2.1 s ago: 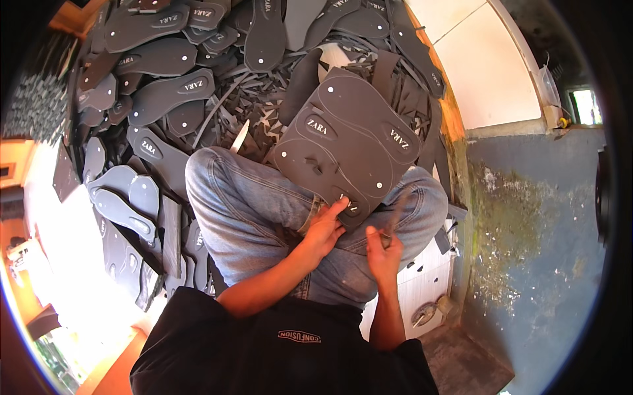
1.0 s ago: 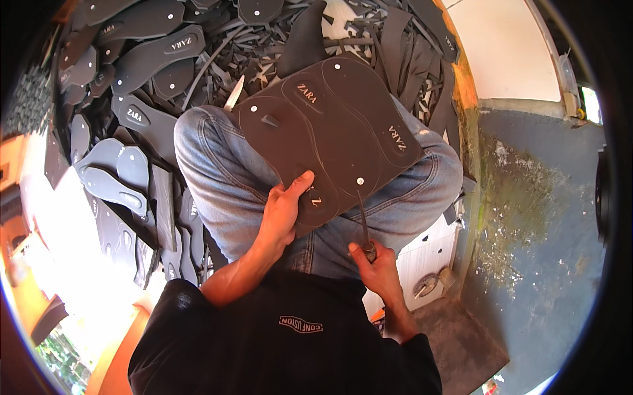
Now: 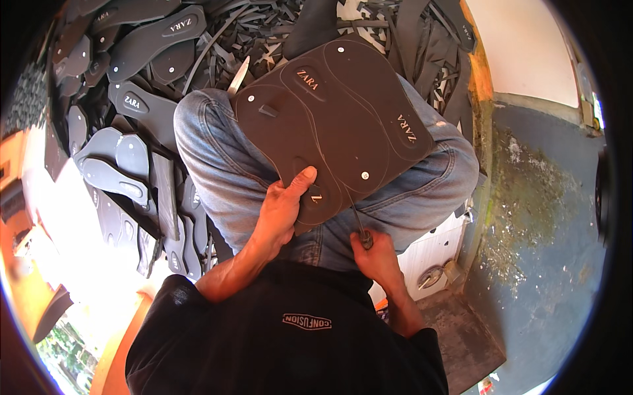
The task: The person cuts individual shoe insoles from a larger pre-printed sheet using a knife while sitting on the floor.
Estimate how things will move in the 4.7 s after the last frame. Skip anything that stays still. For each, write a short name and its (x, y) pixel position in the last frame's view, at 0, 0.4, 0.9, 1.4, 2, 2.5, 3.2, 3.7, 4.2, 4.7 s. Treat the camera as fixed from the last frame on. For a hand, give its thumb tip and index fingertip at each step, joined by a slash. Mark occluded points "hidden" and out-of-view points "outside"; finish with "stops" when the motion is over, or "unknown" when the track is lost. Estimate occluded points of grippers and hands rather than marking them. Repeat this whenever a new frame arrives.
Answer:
knife with dark handle: (359, 222) (355, 216) (350, 210) hidden hidden hidden hidden hidden (268, 50) (356, 169)
black printed insole sheet: (332, 128) (327, 121) (325, 121) (326, 119) (324, 115) (319, 118) (316, 120) (315, 122) (337, 94) (346, 88)
black ZARA insole: hidden hidden hidden hidden hidden hidden hidden hidden (242, 177) (277, 217)
left hand: (309, 165)/(317, 171) (310, 165)/(316, 176) (311, 166)/(318, 185) (315, 164)/(320, 189) (320, 159)/(326, 186) (312, 162)/(321, 184) (302, 166)/(313, 183) (299, 169)/(309, 185) (258, 224)/(269, 221) (260, 152)/(274, 157)
right hand: (355, 235)/(360, 244) (350, 224)/(354, 230) (340, 210)/(343, 203) (320, 192)/(327, 169) (316, 174)/(323, 154) (324, 168)/(332, 148) (326, 147)/(333, 133) (326, 132)/(333, 122) (251, 84)/(252, 100) (328, 188)/(339, 201)

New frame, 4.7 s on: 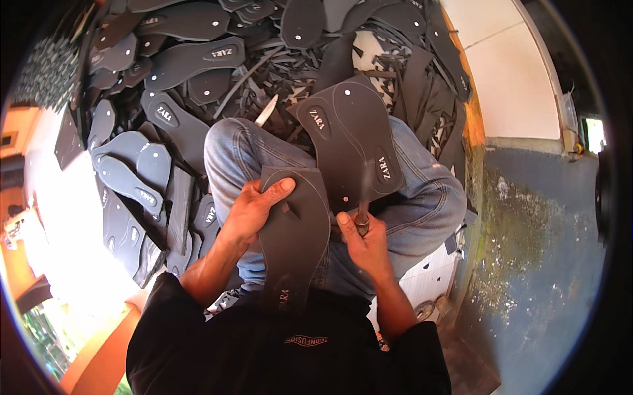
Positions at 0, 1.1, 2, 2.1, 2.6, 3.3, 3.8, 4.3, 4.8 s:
knife with dark handle: (364, 202) (427, 144) (389, 196) (385, 195) (397, 214) (400, 190) (361, 233) (358, 229) (432, 147)
black ZARA insole: (295, 237) (330, 217) (333, 148) (328, 149) (325, 181) (312, 200) (298, 240) (311, 250) (326, 224)
left hand: (289, 179)/(297, 185) (314, 161)/(338, 173) (361, 151)/(368, 163) (359, 156)/(364, 167) (345, 202)/(350, 204) (328, 232)/(331, 223) (296, 166)/(303, 174) (325, 191)/(326, 198) (331, 164)/(339, 170)
right hand: (340, 216)/(347, 230) (388, 160)/(384, 170) (382, 204)/(386, 221) (379, 201)/(382, 218) (383, 220)/(385, 232) (370, 205)/(367, 218) (348, 238)/(356, 250) (349, 229)/(358, 239) (391, 172)/(388, 181)

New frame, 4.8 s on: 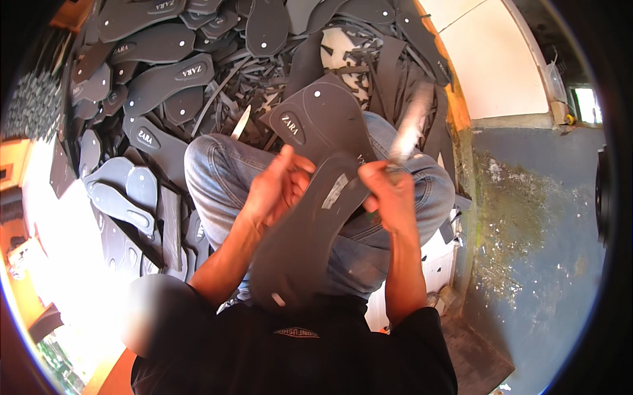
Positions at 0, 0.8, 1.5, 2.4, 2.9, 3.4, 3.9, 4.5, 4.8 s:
knife with dark handle: (408, 138) (372, 235) (355, 202) (388, 176) (398, 220) (358, 232) (352, 228) (343, 217) (340, 213)
black printed insole sheet: (324, 120) (324, 120) (324, 120) (329, 142) (303, 144) (303, 152) (297, 146) (290, 144) (290, 143)
black ZARA insole: (307, 229) (301, 180) (288, 190) hidden hidden hidden hidden hidden hidden
left hand: (306, 169)/(316, 173) (326, 203)/(339, 211) (320, 223)/(325, 227) (312, 176)/(310, 173) (298, 178)/(301, 175) (298, 183)/(301, 184) (296, 177)/(301, 181) (294, 183)/(300, 187) (295, 184)/(301, 189)
right hand: (367, 169)/(366, 179) (365, 243)/(373, 257) (348, 212)/(355, 221) (354, 192)/(352, 190) (368, 233)/(365, 234) (354, 253)/(354, 251) (351, 251)/(350, 248) (341, 233)/(343, 235) (335, 225)/(340, 228)

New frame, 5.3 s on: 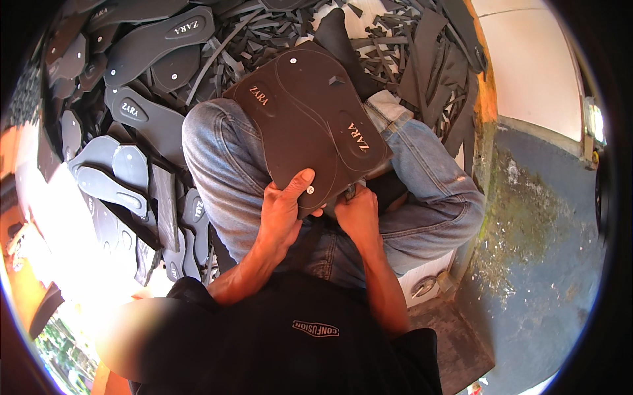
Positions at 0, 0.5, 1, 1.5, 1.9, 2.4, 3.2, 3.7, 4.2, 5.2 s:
knife with dark handle: (349, 192) hidden hidden hidden hidden (289, 63) (378, 228) (366, 224) (465, 152) (395, 225)
black printed insole sheet: (309, 123) (304, 124) (299, 127) (294, 128) (292, 133) (352, 131) (370, 134) stops
black ZARA insole: hidden hidden hidden hidden hidden (288, 214) (291, 241) (305, 262) (337, 219) (333, 177)
left hand: (308, 170)/(315, 173) (300, 176)/(308, 179) (297, 176)/(307, 182) (300, 175)/(308, 179) (302, 173)/(310, 178) (269, 270)/(275, 260) (285, 169)/(292, 166) (322, 202)/(323, 200) (317, 156)/(328, 165) (363, 197)/(367, 196)
right hand: (341, 194)/(345, 190) (334, 181)/(336, 164) (330, 163)/(330, 141) (327, 152)/(333, 132) (307, 125)/(312, 112) (278, 94)/(279, 98) (363, 222)/(374, 233) (354, 216)/(365, 222) (407, 165)/(398, 171) (387, 234)/(390, 246)

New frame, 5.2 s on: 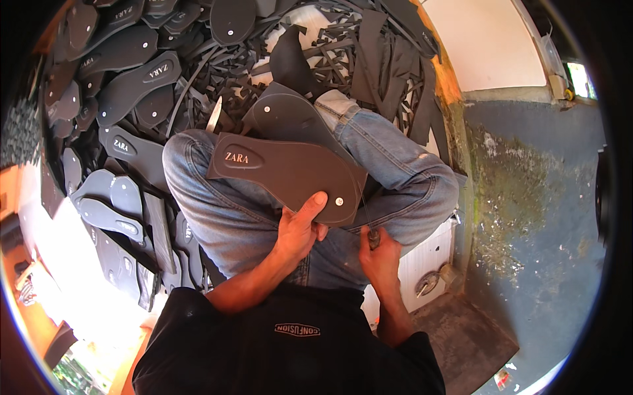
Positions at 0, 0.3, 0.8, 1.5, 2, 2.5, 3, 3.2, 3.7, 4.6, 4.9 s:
knife with dark handle: (369, 219) (341, 180) (324, 209) (322, 179) (408, 150) (369, 187) (358, 189) (354, 176) (361, 220) (375, 182) (369, 183)
black ZARA insole: (289, 178) (281, 190) (264, 224) (286, 252) (270, 163) (284, 149) (278, 159) (278, 166) (276, 190) (187, 36) hidden
left hand: (319, 192)/(326, 192) (314, 220)/(320, 214) (239, 169)/(254, 169) (299, 203)/(306, 197) (318, 174)/(325, 182) (322, 143)/(332, 150) (319, 161)/(327, 165) (318, 175)/(325, 177) (308, 210)/(317, 211) (261, 100)/(256, 78) (263, 88)/(243, 86)
right hand: (363, 229)/(369, 241) (336, 189)/(342, 195) (307, 229)/(321, 237) (312, 185)/(324, 191) (352, 163)/(354, 178) (360, 196)/(370, 217) (350, 196)/(356, 211) (347, 182)/(352, 194) (355, 233)/(361, 244) (363, 201)/(370, 216) (358, 200)/(366, 213)

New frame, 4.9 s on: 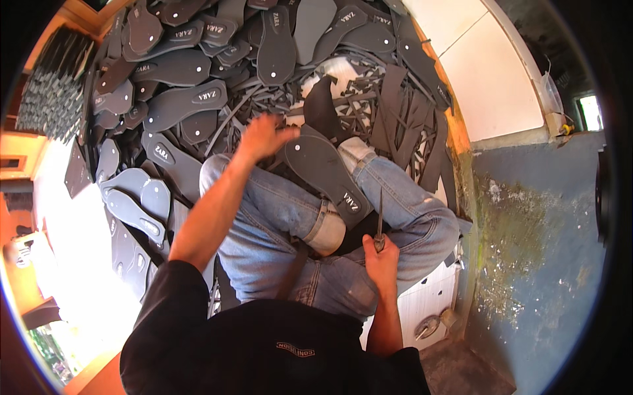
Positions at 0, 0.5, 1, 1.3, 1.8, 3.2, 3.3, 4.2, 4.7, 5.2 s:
knife with dark handle: (380, 223) (378, 240) (359, 260) (358, 247) (355, 225) (358, 227) (354, 222) (346, 255) (339, 244) (354, 180)
black printed insole sheet: (326, 173) (309, 229) (311, 256) (314, 263) (315, 265) (300, 203) (300, 205) (285, 265) (285, 266) (293, 265)
left hand: (299, 129)/(282, 125) (307, 172)/(306, 168) (312, 204)/(316, 214) (322, 218)/(321, 225) (324, 221)/(324, 225) (319, 233)/(323, 234) (317, 236)/(322, 237) (300, 204)/(302, 213) (307, 213)/(308, 218) (308, 204)/(319, 215)
right hand: (369, 237)/(374, 249) (362, 245)/(370, 260) (356, 267)/(364, 277) (354, 253)/(361, 256) (346, 237)/(350, 232) (351, 231)/(358, 240) (348, 225)/(355, 233) (334, 253)/(350, 268) (331, 244)/(338, 249) (335, 210)/(336, 216)

